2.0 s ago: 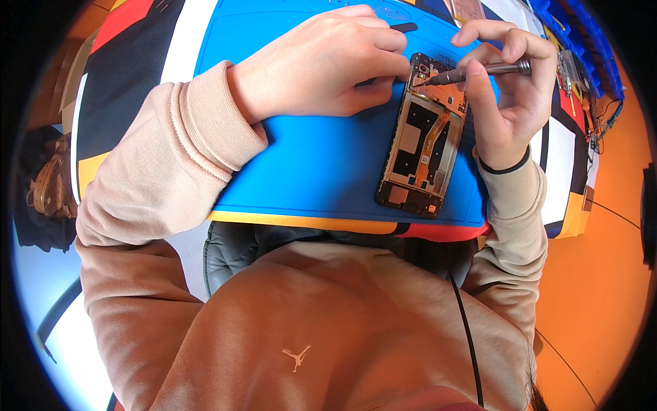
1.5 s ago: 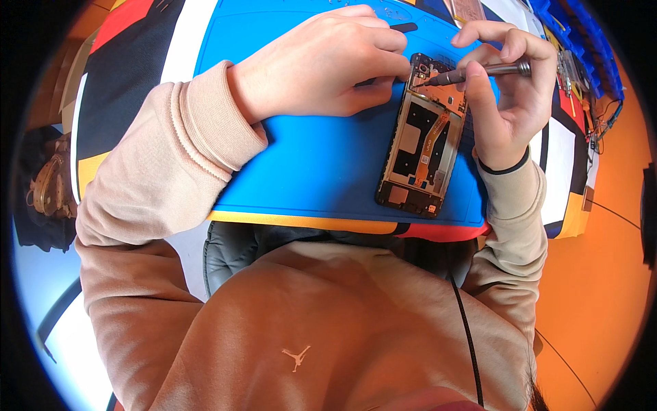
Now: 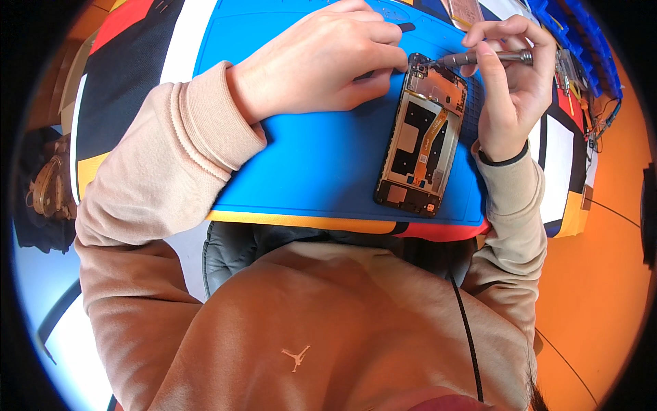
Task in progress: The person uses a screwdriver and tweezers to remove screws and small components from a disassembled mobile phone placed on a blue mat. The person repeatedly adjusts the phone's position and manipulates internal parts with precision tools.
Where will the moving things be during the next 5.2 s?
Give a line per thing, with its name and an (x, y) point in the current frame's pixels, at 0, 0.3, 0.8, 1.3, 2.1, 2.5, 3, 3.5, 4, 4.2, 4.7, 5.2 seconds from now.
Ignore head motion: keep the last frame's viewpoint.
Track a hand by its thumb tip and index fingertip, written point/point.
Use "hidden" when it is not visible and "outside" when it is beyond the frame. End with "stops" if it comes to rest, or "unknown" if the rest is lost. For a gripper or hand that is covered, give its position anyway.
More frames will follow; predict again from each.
right hand: (486, 47)/(505, 22) (488, 47)/(501, 22) (488, 47)/(501, 22) (487, 50)/(498, 21) (479, 47)/(497, 18) (460, 44)/(486, 35) (459, 50)/(490, 41) (456, 40)/(491, 39) (458, 45)/(493, 41) (458, 48)/(492, 43) (463, 43)/(497, 41) (464, 41)/(495, 39)

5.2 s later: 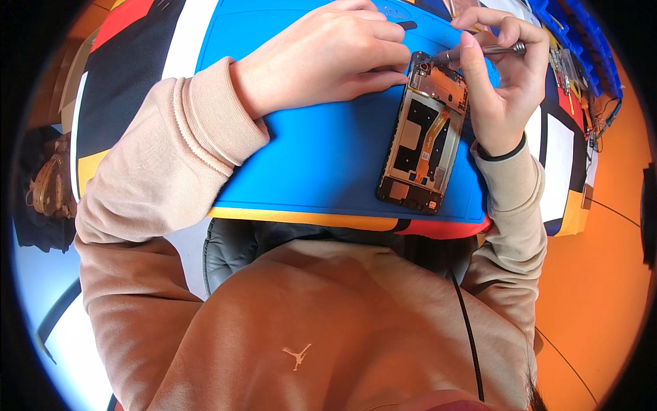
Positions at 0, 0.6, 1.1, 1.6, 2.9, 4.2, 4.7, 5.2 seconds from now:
silver precision screwdriver: (479, 51) (483, 53) (485, 55) (483, 47) (474, 44) (463, 19) stops
left hand: (393, 83)/(389, 74) (395, 83)/(396, 75) (394, 83)/(389, 75) (395, 83)/(384, 75) (396, 81)/(391, 75) (394, 84)/(387, 70) (396, 83)/(391, 69) (395, 53)/(380, 45)
right hand: (465, 40)/(496, 38) (468, 41)/(498, 39) (471, 43)/(501, 40) (469, 35)/(495, 30) (461, 36)/(492, 38) (474, 22)/(472, 9) (468, 19)/(463, 7) (476, 20)/(469, 9)

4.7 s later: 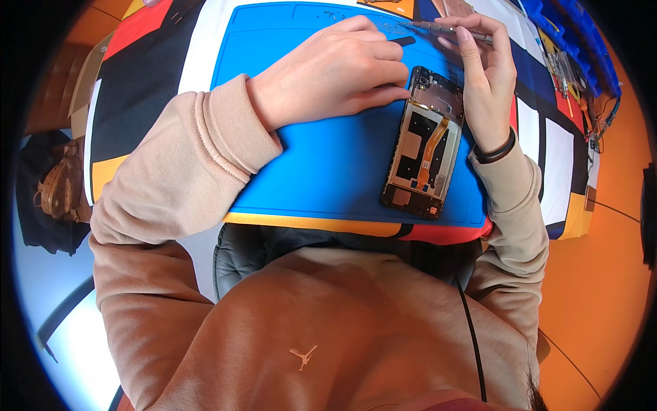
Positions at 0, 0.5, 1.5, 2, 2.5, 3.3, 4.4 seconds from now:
silver precision screwdriver: (452, 31) (455, 33) (466, 40) (460, 44) (447, 41) (453, 42) (444, 43)
left hand: (398, 96)/(393, 82) (395, 67)/(381, 60) (390, 53)/(380, 47) (387, 58)/(380, 51) (377, 57)/(376, 48) (372, 58)/(373, 50) (377, 63)/(375, 52)
right hand: (463, 31)/(459, 19) (470, 32)/(464, 20) (492, 38)/(484, 24) (485, 40)/(475, 23) (462, 32)/(459, 25) (463, 31)/(464, 24) (457, 30)/(456, 25)

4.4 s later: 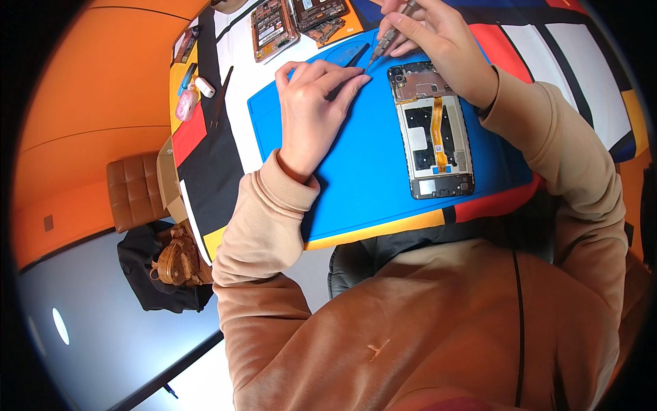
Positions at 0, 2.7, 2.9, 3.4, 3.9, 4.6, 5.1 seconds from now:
silver precision screwdriver: (390, 36) hidden (414, 13) (421, 6) stops
left hand: (364, 84)/(358, 76) outside outside outside outside outside outside
right hand: (387, 18)/(385, 13) outside stops

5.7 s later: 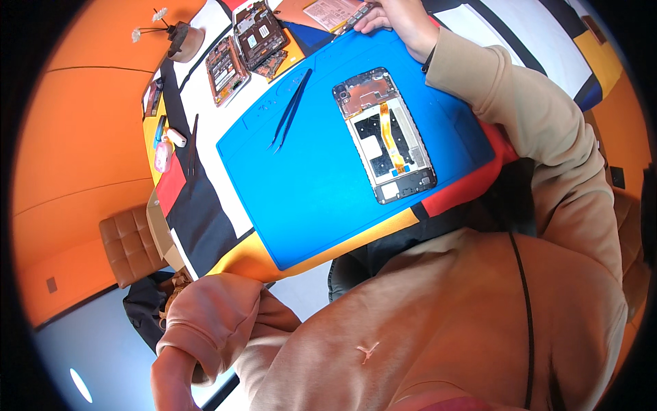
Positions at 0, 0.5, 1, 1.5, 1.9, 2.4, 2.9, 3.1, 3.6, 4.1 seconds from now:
silver precision screwdriver: (355, 20) (357, 17) (355, 19) (355, 22) (353, 22) (358, 19) (359, 17) (359, 18) (361, 20) (372, 19)
right hand: outside/(357, 1) outside/(357, 0) outside/(355, 1) outside outside/(355, 4) outside/(360, 1) outside/(362, 0) outside/(361, 0) outside outside

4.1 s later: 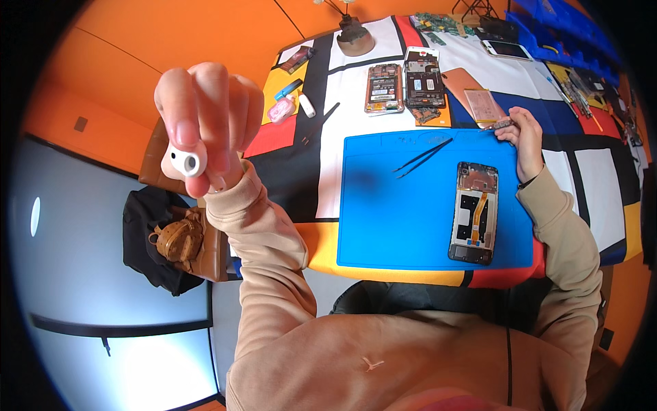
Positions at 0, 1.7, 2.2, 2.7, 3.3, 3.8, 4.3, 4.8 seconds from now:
silver precision screwdriver: (500, 125) (495, 123) (493, 122) (500, 123) (510, 131) stops
left hand: (187, 219)/(173, 162) outside (197, 410)/outside (231, 297)/(289, 254) (556, 369)/(560, 368) (546, 379)/(553, 377) (544, 383)/(549, 383) (548, 381)/(553, 383)

